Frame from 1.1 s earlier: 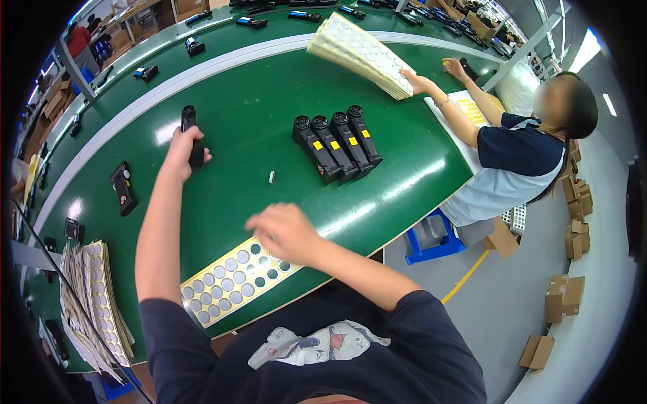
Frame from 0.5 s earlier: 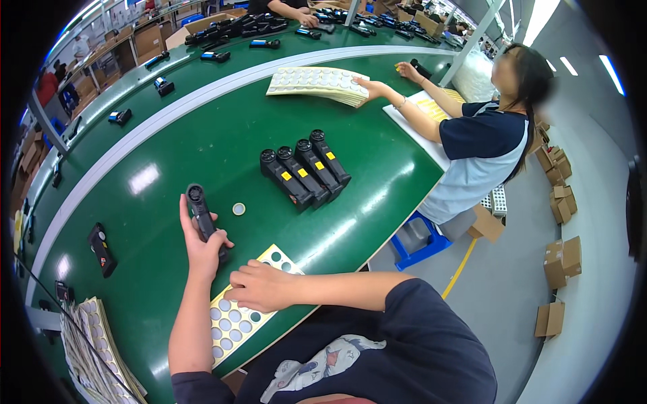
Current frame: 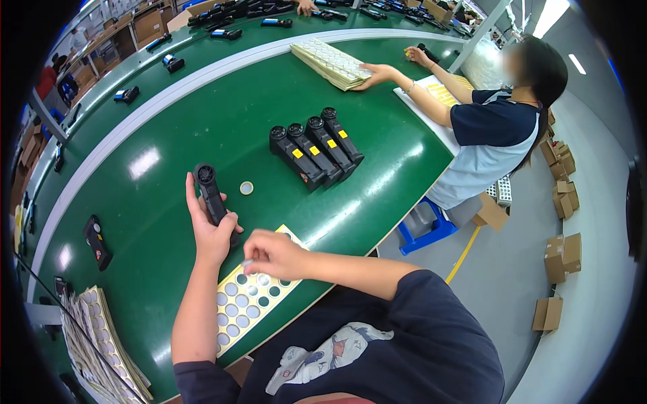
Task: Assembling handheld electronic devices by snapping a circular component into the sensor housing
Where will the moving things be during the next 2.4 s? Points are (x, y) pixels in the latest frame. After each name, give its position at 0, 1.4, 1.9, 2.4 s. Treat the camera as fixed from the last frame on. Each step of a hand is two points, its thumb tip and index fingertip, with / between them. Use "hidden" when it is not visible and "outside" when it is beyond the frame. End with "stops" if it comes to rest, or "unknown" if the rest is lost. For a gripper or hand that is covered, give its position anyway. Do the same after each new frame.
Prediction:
black handheld device: (215, 205) (230, 200) (226, 204) (238, 218)
gray circular pad: (248, 265) (223, 181) hidden hidden
gray circular pad: hidden hidden (258, 305) (240, 201)
left hand: (230, 215)/(188, 175) (242, 212)/(202, 177) (224, 200)/(205, 172) (222, 205)/(229, 180)
right hand: (247, 274)/(251, 261) (275, 318)/(262, 312) (266, 302)/(265, 297) (240, 206)/(247, 198)

